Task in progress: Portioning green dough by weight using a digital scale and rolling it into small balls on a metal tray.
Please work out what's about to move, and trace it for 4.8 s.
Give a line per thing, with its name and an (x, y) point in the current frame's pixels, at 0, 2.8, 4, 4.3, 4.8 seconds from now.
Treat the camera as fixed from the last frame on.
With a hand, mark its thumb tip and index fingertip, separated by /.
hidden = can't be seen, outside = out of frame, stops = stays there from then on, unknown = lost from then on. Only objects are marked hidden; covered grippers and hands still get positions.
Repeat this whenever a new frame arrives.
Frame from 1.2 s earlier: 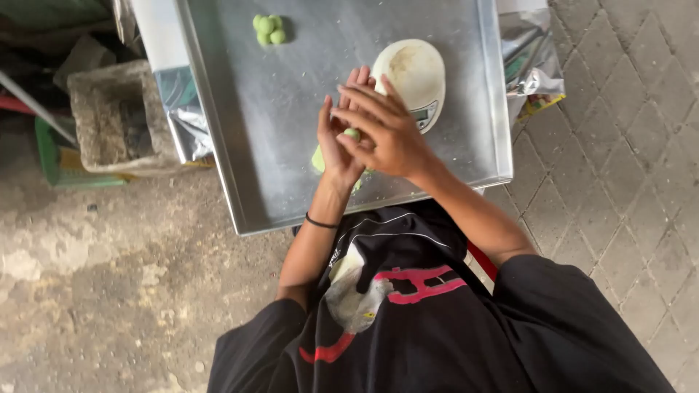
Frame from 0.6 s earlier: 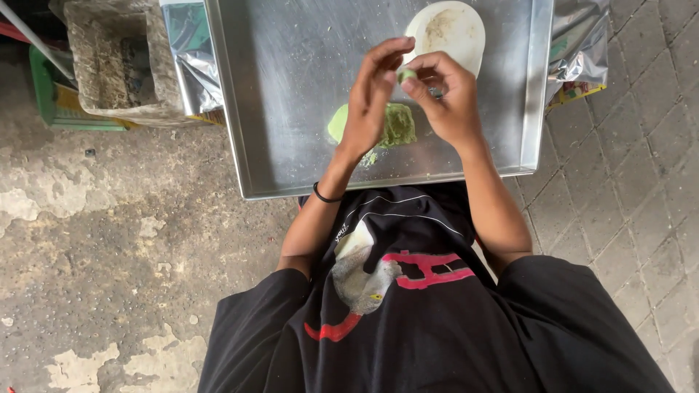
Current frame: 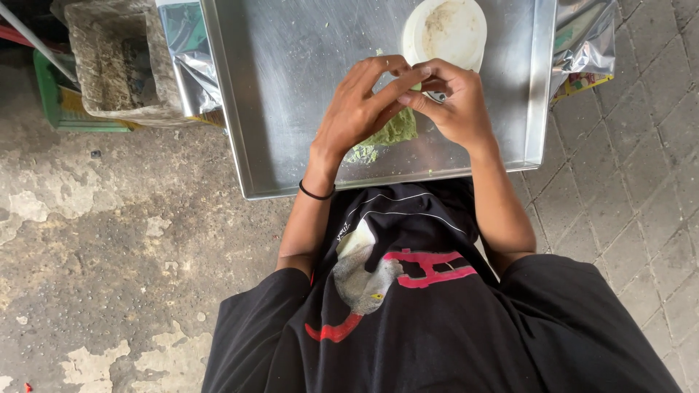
left hand: (411, 91)/(423, 69) (391, 120)/(377, 83) (389, 142)/(386, 94) stops
right hand: (400, 94)/(405, 82) (378, 14)/(376, 8) (397, 113)/(396, 105) (398, 116)/(397, 107) (399, 118)/(395, 113)

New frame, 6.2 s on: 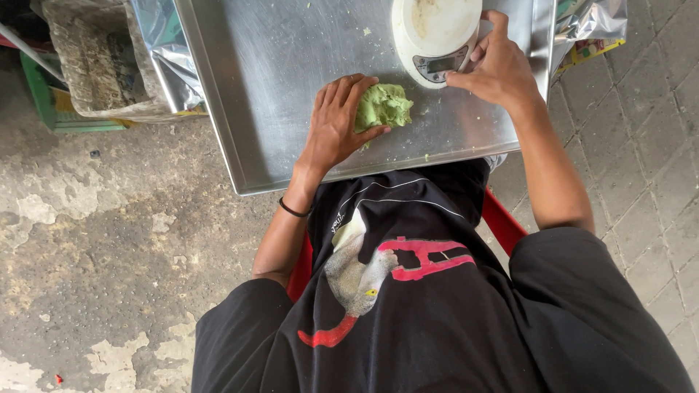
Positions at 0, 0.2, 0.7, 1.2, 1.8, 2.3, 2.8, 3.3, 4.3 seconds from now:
small green dough piece: hidden hidden hidden hidden hidden (403, 117) (435, 72) (452, 24) (450, 20)
right hand: (445, 79)/(481, 20) (445, 79)/(482, 22) (446, 79)/(482, 19) (446, 77)/(480, 17) (438, 74)/(442, 55) (403, 123)/(401, 111) (433, 79)/(432, 72) (463, 23)/(457, 19) (397, 111)/(393, 102)

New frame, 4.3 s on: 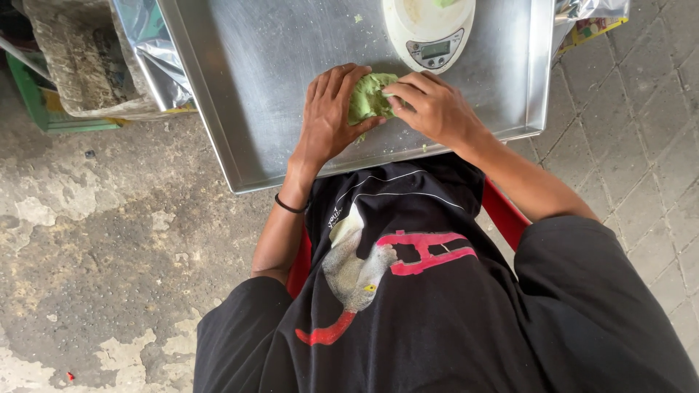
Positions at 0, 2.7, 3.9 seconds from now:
right hand: (392, 101)/(388, 91) outside (397, 110)/(393, 98)

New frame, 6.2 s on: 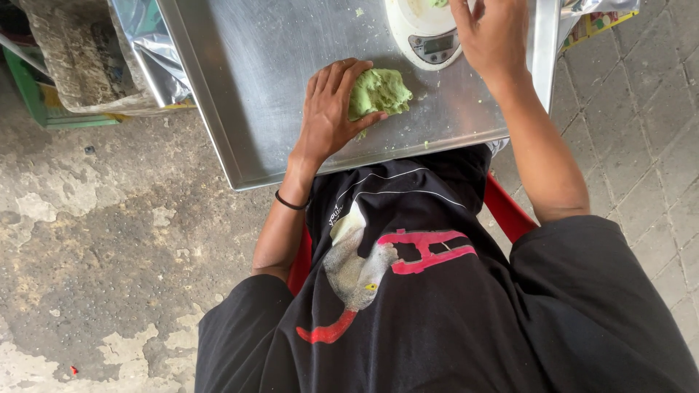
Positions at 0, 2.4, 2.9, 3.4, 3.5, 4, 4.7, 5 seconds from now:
small green dough piece: (439, 2) (439, 2) (424, 5) (409, 8) (405, 8) (359, 75) (353, 73) (360, 72)
left hand: (388, 113)/(368, 65) (389, 113)/(369, 66) (388, 113)/(368, 66) (387, 112)/(368, 64) (379, 98)/(368, 60) (359, 76)/(361, 56) (350, 71)/(350, 67) (359, 76)/(355, 57)

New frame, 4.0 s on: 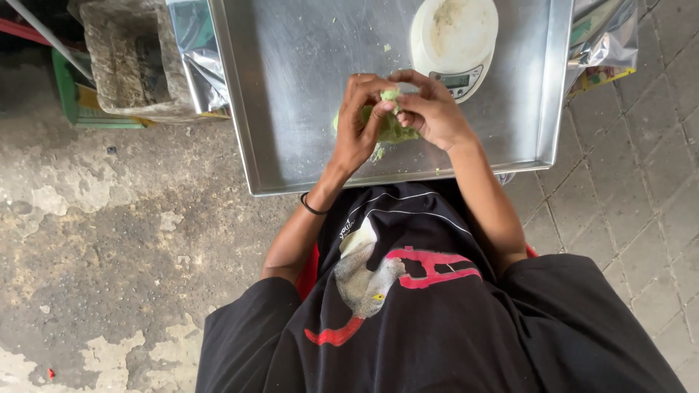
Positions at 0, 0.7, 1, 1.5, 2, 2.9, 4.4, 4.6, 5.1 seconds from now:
small green dough piece: (390, 98) (385, 95) (390, 95) (388, 104) (390, 116) (387, 110) (389, 110) (386, 117) (389, 119)
left hand: (388, 100)/(392, 83) (381, 95)/(381, 92) (389, 99)/(387, 83) (390, 107)/(380, 93) (384, 110)/(384, 90) (390, 114)/(381, 106) (384, 110)/(375, 111) (384, 113)/(376, 101) (390, 126)/(386, 108)
right hand: (395, 99)/(388, 87) (388, 101)/(394, 82) (403, 89)/(397, 85) (393, 98)/(387, 94) (391, 119)/(392, 119) (392, 102)/(385, 99) (387, 103)/(382, 101) (391, 107)/(382, 109) (392, 111)/(393, 109)

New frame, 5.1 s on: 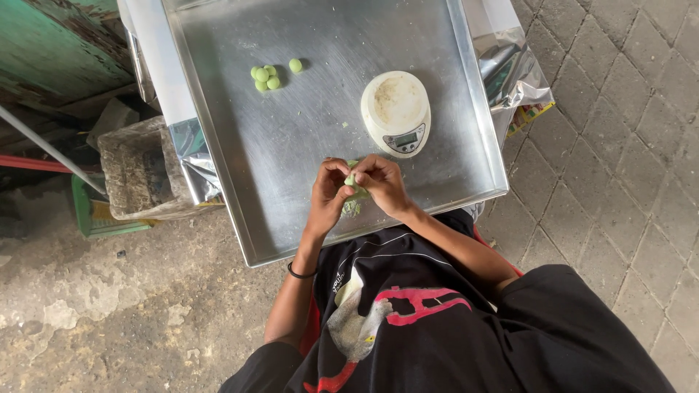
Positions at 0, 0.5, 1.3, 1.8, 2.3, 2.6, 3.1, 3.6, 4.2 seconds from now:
left hand: (353, 186)/(348, 172) (342, 184)/(348, 166) (350, 178)/(346, 170) (348, 177)/(340, 165) (345, 178)/(341, 170) (349, 179)/(350, 167) (350, 181)/(344, 166) (341, 174)/(343, 170) (349, 179)/(338, 168)

